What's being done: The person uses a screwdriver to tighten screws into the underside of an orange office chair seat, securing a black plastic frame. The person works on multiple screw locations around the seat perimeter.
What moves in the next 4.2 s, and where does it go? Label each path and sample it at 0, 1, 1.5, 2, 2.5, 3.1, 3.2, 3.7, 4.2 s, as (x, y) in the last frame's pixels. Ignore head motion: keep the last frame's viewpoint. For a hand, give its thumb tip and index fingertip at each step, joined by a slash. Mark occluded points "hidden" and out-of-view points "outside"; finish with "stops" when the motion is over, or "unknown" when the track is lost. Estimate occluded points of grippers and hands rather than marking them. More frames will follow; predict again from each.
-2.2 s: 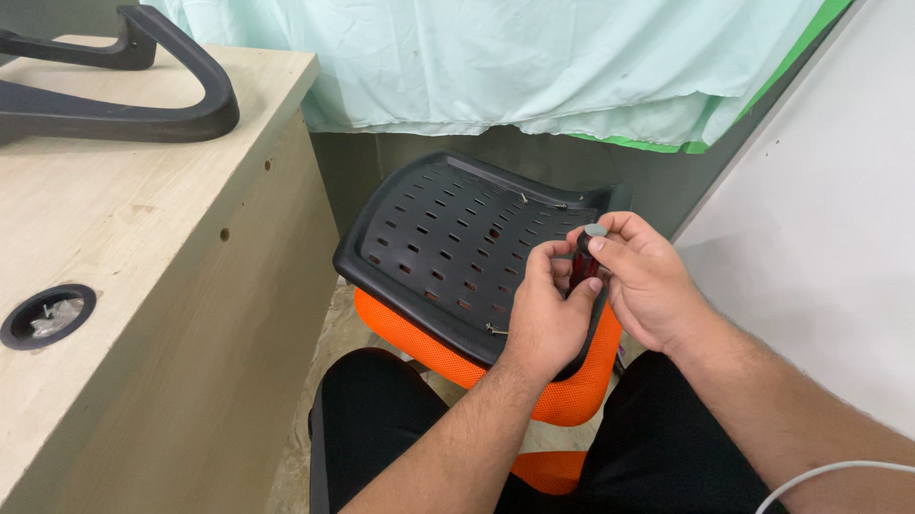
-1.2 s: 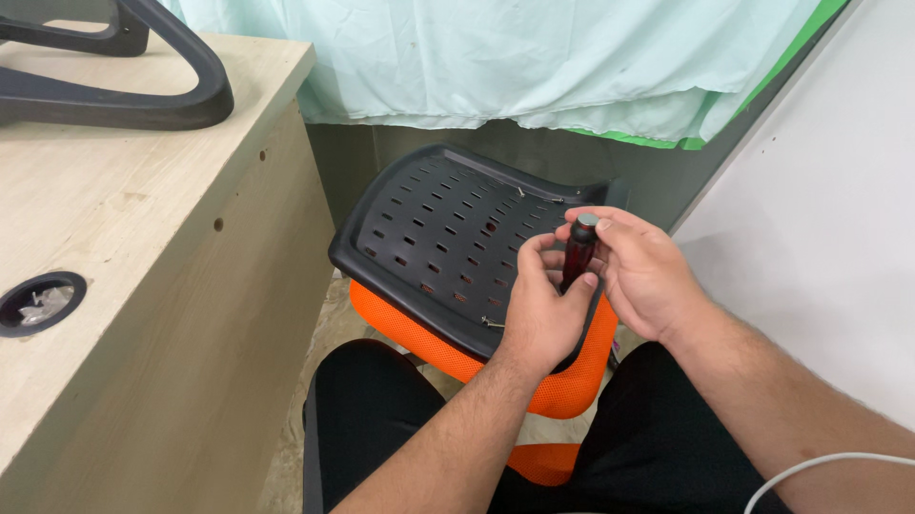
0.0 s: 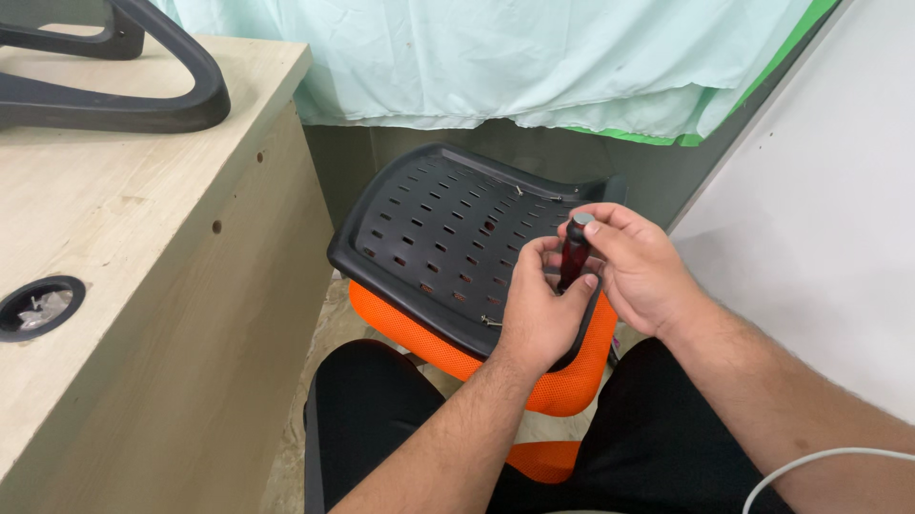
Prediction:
screwdriver with dark red handle: (573, 253) (570, 257) (585, 262) (581, 268) (579, 273) stops
small metal screw: (492, 321) (492, 321) (498, 324) (504, 326) (509, 328) (505, 328) (505, 328) (508, 328) (516, 329)
left hand: (587, 281)/(558, 246) (583, 291)/(568, 264) (515, 350)/(508, 334) (501, 324)/(465, 305) (499, 326)/(492, 324) (490, 315)/(489, 315) (495, 319)/(494, 314) (508, 332)/(498, 320) (511, 332)/(516, 316)
right hand: (589, 225)/(575, 218) (567, 256)/(556, 235) (596, 248)/(589, 231) (590, 258)/(582, 244) (589, 262)/(581, 249) stops

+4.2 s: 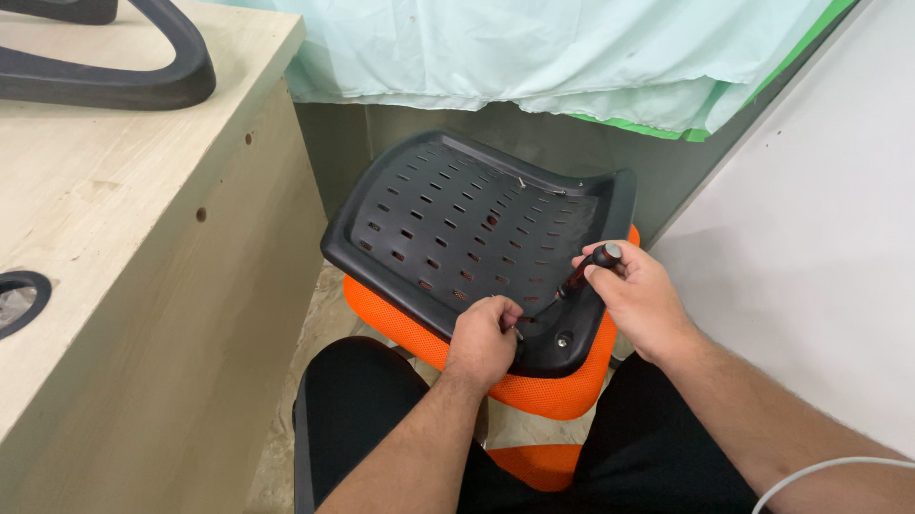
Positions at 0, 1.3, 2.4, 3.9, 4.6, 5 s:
screwdriver with dark red handle: (580, 277) (582, 275) (575, 262) (557, 273) (542, 273) (548, 269)
left hand: (510, 332)/(516, 315) (521, 336)/(531, 332) (524, 340)/(521, 327) (528, 345)/(517, 340) stops
right hand: (590, 267)/(583, 254) (593, 263)/(587, 254) (587, 254)/(578, 235) (565, 261)/(556, 224) (555, 253)/(533, 209) (561, 246)/(537, 210)

